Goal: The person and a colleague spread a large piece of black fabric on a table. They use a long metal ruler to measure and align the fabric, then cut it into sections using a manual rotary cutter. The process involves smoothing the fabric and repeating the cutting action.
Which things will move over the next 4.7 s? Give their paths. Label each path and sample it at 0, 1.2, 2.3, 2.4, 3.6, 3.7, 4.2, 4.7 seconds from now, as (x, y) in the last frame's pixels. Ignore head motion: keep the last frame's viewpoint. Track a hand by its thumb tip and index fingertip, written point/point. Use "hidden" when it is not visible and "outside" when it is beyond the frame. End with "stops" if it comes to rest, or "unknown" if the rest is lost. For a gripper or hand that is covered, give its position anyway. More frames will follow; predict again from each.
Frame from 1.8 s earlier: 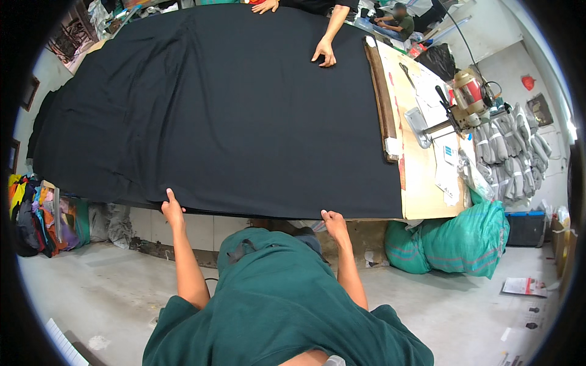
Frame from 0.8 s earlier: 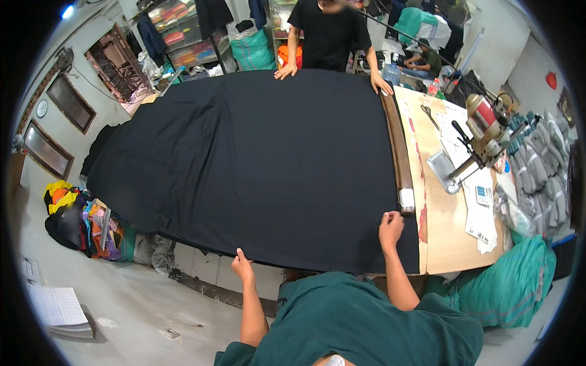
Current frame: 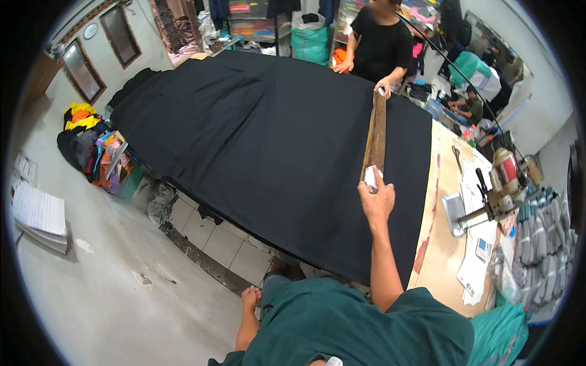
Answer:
large black fabric: (270, 151) (187, 130) (177, 112) (177, 113) (167, 102) stops
wooden bar with white taped ends: (376, 137) (359, 138) stops
left hand: (251, 284)/(258, 289) (169, 234)/(175, 232) (165, 166)/(164, 172) (164, 166)/(163, 172) (134, 123)/(132, 126) (135, 126)/(132, 129) (139, 133)/(143, 134) (145, 117)/(152, 118)
right hand: (361, 187)/(375, 170) (191, 183)/(192, 181) (191, 168)/(193, 174) (191, 168)/(193, 174) (211, 198)/(214, 194) (207, 194)/(210, 189) (191, 178)/(194, 176) (195, 181)/(196, 179)

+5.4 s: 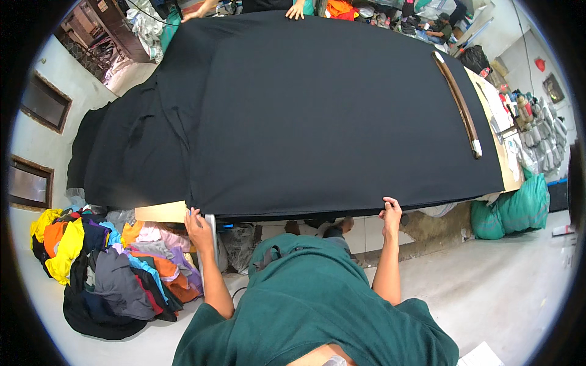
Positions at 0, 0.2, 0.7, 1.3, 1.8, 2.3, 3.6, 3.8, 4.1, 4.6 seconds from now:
large black fabric: (279, 119) (276, 121) (270, 123) (274, 120) (330, 126) (270, 132) stops
left hand: (197, 215)/(195, 209) (192, 211)/(190, 212) (184, 206)/(190, 211) (183, 208)/(188, 214) (170, 212)/(173, 216) (304, 164)/(294, 149) (306, 197)/(293, 185) (296, 201)/(293, 194) (261, 192)/(268, 191) (197, 151)/(207, 145)
right hand: (387, 202)/(384, 198) (387, 202)/(384, 199) (391, 204)/(388, 199) (393, 207)/(393, 202) (382, 205)/(381, 202) (401, 200)/(398, 197) (418, 162)/(428, 154) (406, 172)/(415, 164) (400, 182)/(413, 179) (386, 187)/(399, 182)

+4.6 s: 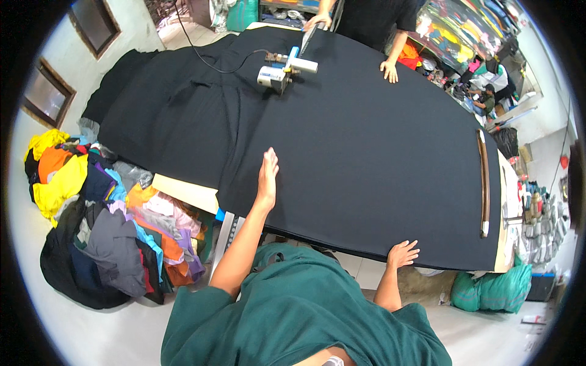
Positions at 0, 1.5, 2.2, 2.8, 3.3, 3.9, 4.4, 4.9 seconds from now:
large black fabric: (298, 146) (298, 146) (298, 146) (298, 146) (298, 146) (198, 102) (209, 88) (439, 132)
long metal ruler rail: (225, 238) (225, 238) (261, 135) (254, 140) (382, 269) stops
left hand: (266, 153)/(271, 148) (363, 147)/(368, 146) (212, 246)/(218, 258) (204, 249)/(208, 263) (214, 200)/(211, 196) (221, 189)/(217, 197) (182, 132)/(190, 123) (431, 161)/(419, 143)
right hand: (407, 242)/(417, 241) (395, 246)/(406, 243) (277, 202)/(290, 181) (253, 203)/(251, 186) (332, 213)/(334, 199) (346, 225)/(349, 214) (390, 232)/(389, 226) (452, 300)/(453, 296)

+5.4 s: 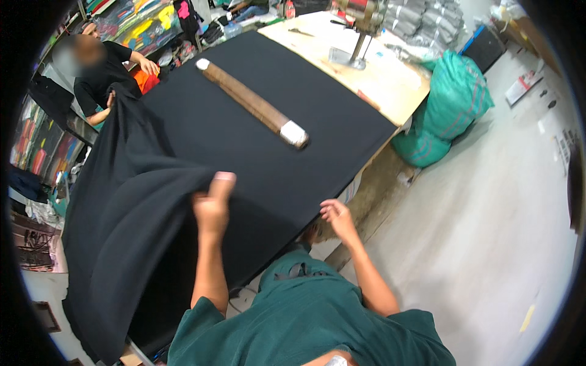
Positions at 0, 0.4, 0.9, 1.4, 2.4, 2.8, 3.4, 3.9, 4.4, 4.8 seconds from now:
large black fabric: (124, 215) (205, 142) (221, 130) (341, 36) (329, 31) (326, 49) (342, 45) (295, 98) (295, 96) (290, 101)
wooden bar with white taped ends: (251, 101) (251, 101) (269, 80) (326, 62) (356, 50) stops
left hand: (221, 182)/(222, 179) (323, 169)/(311, 177) (287, 188)/(294, 197) (361, 108)/(361, 137) (310, 114)/(307, 119) (213, 226)/(208, 215) (246, 175)/(239, 176) (253, 224)/(252, 221) (243, 209)/(247, 211) (246, 223)/(252, 224)
right hand: (330, 207)/(323, 204) (314, 156)/(319, 143) (301, 129)/(312, 123) (363, 104)/(368, 95) (375, 65)/(364, 67) (406, 59)/(395, 59) (410, 53)/(400, 53) (388, 111)/(381, 113) (388, 105)/(386, 110) (393, 114)/(389, 117)

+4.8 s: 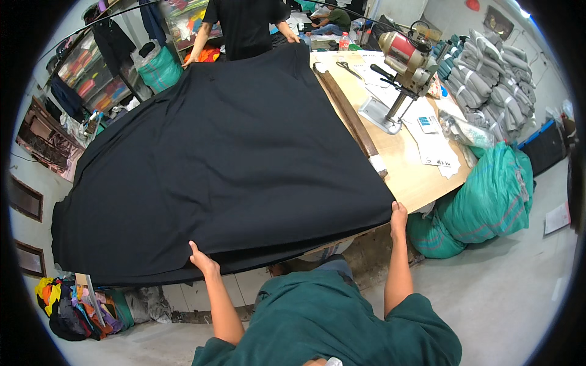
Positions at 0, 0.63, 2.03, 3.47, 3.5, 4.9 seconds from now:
large black fabric: (229, 165) (254, 161) (240, 186) (237, 171) (238, 173) (224, 178)
left hand: (190, 240)/(198, 244) (165, 248)/(179, 248) (189, 266)/(199, 271) (194, 274)/(202, 276) (194, 274)/(202, 276) (257, 213)/(244, 206)
right hand: (395, 202)/(391, 203) (414, 168)/(409, 173) (394, 203)/(395, 212) (391, 212)/(394, 221) (391, 212)/(394, 221) (350, 169)/(358, 154)

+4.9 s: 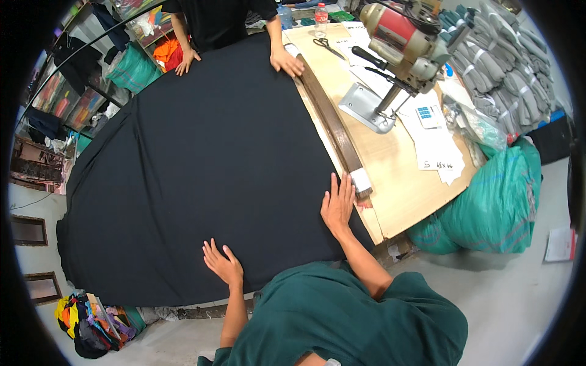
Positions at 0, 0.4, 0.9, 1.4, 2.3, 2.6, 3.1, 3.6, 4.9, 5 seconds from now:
large black fabric: (211, 174) (211, 174) (211, 174) (211, 174) (122, 260) (119, 263) (101, 256) (95, 243) (104, 233) (106, 230)
wooden bar with white taped ends: (331, 119) (331, 119) (328, 110) (295, 121) (231, 152) stops
left hand: (224, 245)/(211, 238) (222, 250)/(210, 242) (224, 244)/(212, 237) (333, 336)/(347, 317) (192, 365)/(195, 355) (157, 352)/(158, 345) (113, 298)/(113, 296) (103, 287)/(101, 288) stops
right hand: (326, 190)/(335, 171) (320, 132)/(324, 120) (345, 165)/(360, 158) (314, 171)/(316, 151) (168, 291)/(165, 293) (156, 293)/(159, 292) (153, 285)/(153, 283) (157, 285)/(158, 280) unknown

